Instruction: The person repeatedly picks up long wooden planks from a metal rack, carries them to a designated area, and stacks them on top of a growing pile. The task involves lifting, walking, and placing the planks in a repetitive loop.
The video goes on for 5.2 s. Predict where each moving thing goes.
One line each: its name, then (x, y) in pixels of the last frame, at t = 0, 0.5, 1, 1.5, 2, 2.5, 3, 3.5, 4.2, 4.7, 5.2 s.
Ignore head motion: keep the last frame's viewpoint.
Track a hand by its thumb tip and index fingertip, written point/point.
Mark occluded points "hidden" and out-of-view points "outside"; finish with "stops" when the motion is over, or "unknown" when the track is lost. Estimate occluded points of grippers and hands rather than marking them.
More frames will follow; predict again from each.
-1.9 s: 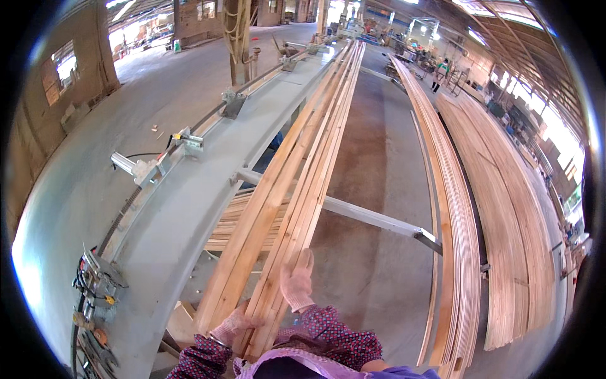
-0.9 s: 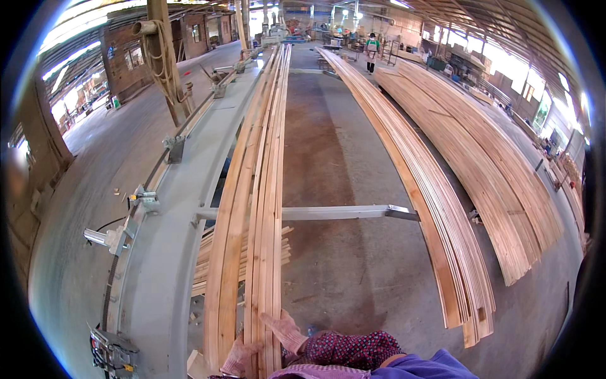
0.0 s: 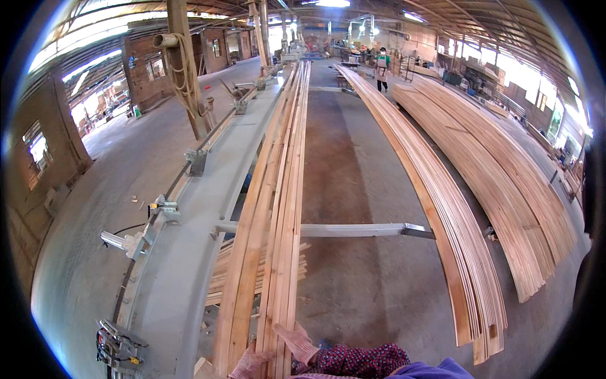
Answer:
bundle of long wooden planks: (287, 214) (288, 214) (288, 215) (288, 216) (287, 216) (278, 216) (285, 245) (283, 218) (346, 223) (385, 237) (506, 245)
left hand: (275, 352)/(266, 339) (273, 353)/(264, 340) (272, 353)/(265, 341) (274, 353)/(266, 341) (273, 354)/(264, 340) (272, 352)/(268, 343) (282, 342)/(279, 331) (253, 339)/(260, 338) (338, 345)/(349, 346) (359, 317)/(395, 313) (482, 275)/(485, 266)
right hand: (274, 325)/(279, 323) (274, 326)/(282, 323) (275, 326)/(279, 324) (275, 326)/(280, 323) (273, 327)/(279, 323) (274, 329)/(281, 324) (286, 318)/(284, 318) (275, 329)/(282, 325) (349, 370)/(367, 360) (370, 373)/(379, 360) (496, 323)/(472, 331)

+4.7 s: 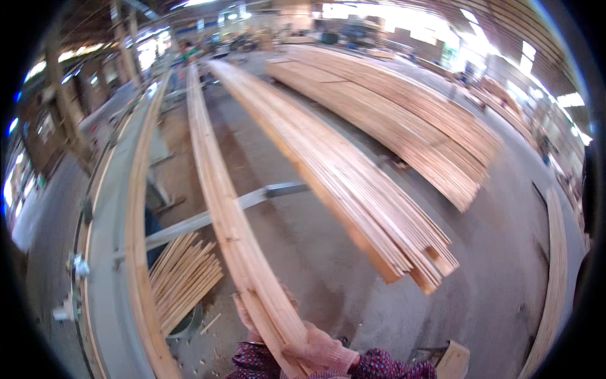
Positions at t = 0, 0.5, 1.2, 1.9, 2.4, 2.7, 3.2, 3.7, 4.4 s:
bundle of long wooden planks: (225, 208) (301, 165) (393, 144) (438, 134) (460, 137) (465, 130) (461, 125) (452, 127) (449, 140)
left hand: (233, 296)/(275, 279) (342, 207)/(355, 195) (440, 162)/(433, 163) (471, 150)/(465, 154) (482, 142)/(479, 145) (487, 140)/(485, 143) (482, 138)/(482, 140) (477, 149)/(476, 151) (475, 160)/(471, 163)
right hand: (285, 349)/(298, 330) (401, 253)/(378, 270) (467, 192)/(454, 211) (484, 172)/(479, 179) (493, 159)/(491, 165) (498, 156)/(496, 160) (493, 154)/(490, 157) (488, 165)/(484, 168) (483, 174)/(480, 174)

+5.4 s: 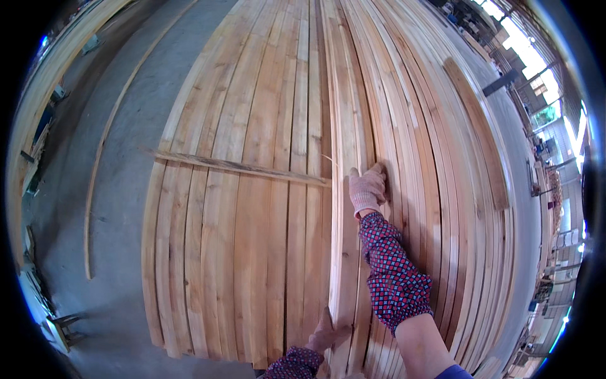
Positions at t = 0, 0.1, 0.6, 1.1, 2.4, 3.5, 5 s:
bundle of long wooden planks: (347, 161) (344, 159) (342, 154) (335, 133) (341, 128) stops
short wooden plank: (358, 95) (354, 94) (353, 97) (364, 65) (296, 160) (268, 159) (290, 99)
left hand: (348, 327)/(325, 309) (351, 327)/(328, 308) (347, 323)/(329, 306) (318, 320)/(324, 308) (295, 291)/(288, 280) (262, 223)/(257, 216) (102, 343)/(98, 336)
right hand: (351, 172)/(379, 169) (350, 168)/(380, 165) (358, 165)/(376, 166) (379, 125)/(399, 122) (273, 308)/(294, 292) (264, 243)/(280, 212) (161, 354)/(177, 346)

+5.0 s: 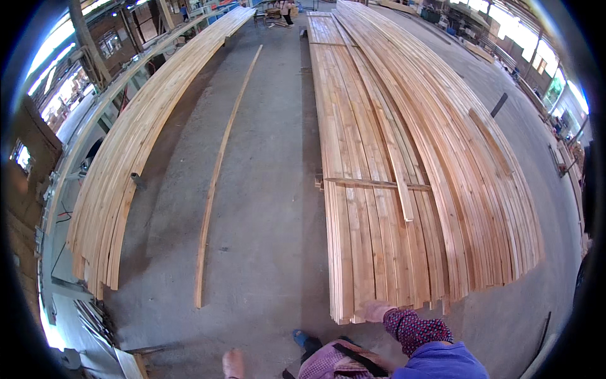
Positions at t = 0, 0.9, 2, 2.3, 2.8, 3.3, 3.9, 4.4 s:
bundle of long wooden planks: (417, 156) (417, 156) (417, 156) (417, 156) (417, 156) (417, 156) (367, 48) (359, 35)
short wooden plank: (389, 147) (389, 147) (360, 80) (354, 71) (337, 71) (334, 66) (336, 54) (336, 54)
left hand: (242, 355)/(239, 348) (225, 237)/(224, 241) (334, 71)/(334, 74) (349, 71)/(349, 74) (337, 71)/(340, 73) (341, 63)/(339, 65) (370, 56)/(370, 60) (294, 69)/(293, 71)
right hand: (357, 315)/(363, 309) (306, 170)/(314, 172) (366, 107)/(379, 108) (363, 99)/(368, 102) (341, 115)/(348, 120) (357, 95)/(355, 96) (387, 88)/(386, 88) (352, 75)/(349, 76)

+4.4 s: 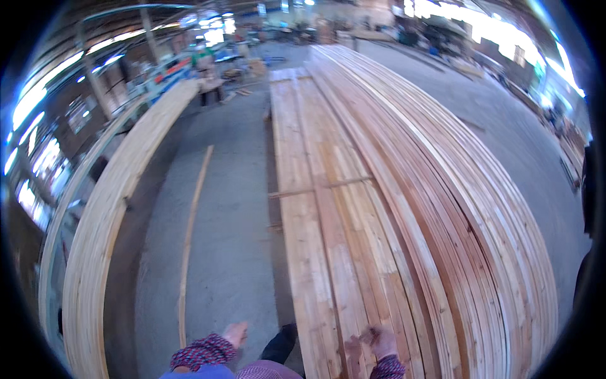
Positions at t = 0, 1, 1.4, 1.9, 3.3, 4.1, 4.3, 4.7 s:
right hand: (376, 330)/(370, 331) outside unknown

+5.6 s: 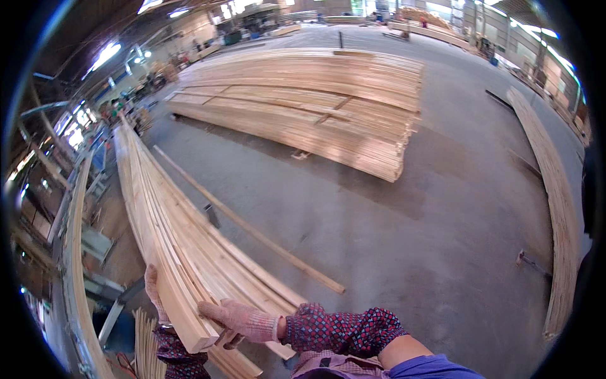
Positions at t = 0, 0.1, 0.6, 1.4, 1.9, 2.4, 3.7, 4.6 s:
bundle of long wooden planks: (153, 242) (176, 227) (264, 140) (339, 83) (366, 63) (377, 68) (368, 72) (351, 66)
left hand: (149, 267)/(173, 253) (169, 251)/(192, 239) (291, 171)/(299, 174) (361, 102)/(363, 107) (386, 86)/(388, 89) (391, 87)/(392, 90) (405, 113)/(401, 116) (405, 127)/(394, 133)
right hand: (202, 305)/(211, 329) (225, 284)/(231, 308) (340, 184)/(337, 202) (393, 109)/(391, 121) (412, 90)/(410, 97) (415, 95)/(412, 96) (422, 105)/(419, 111) (403, 127)/(401, 132)

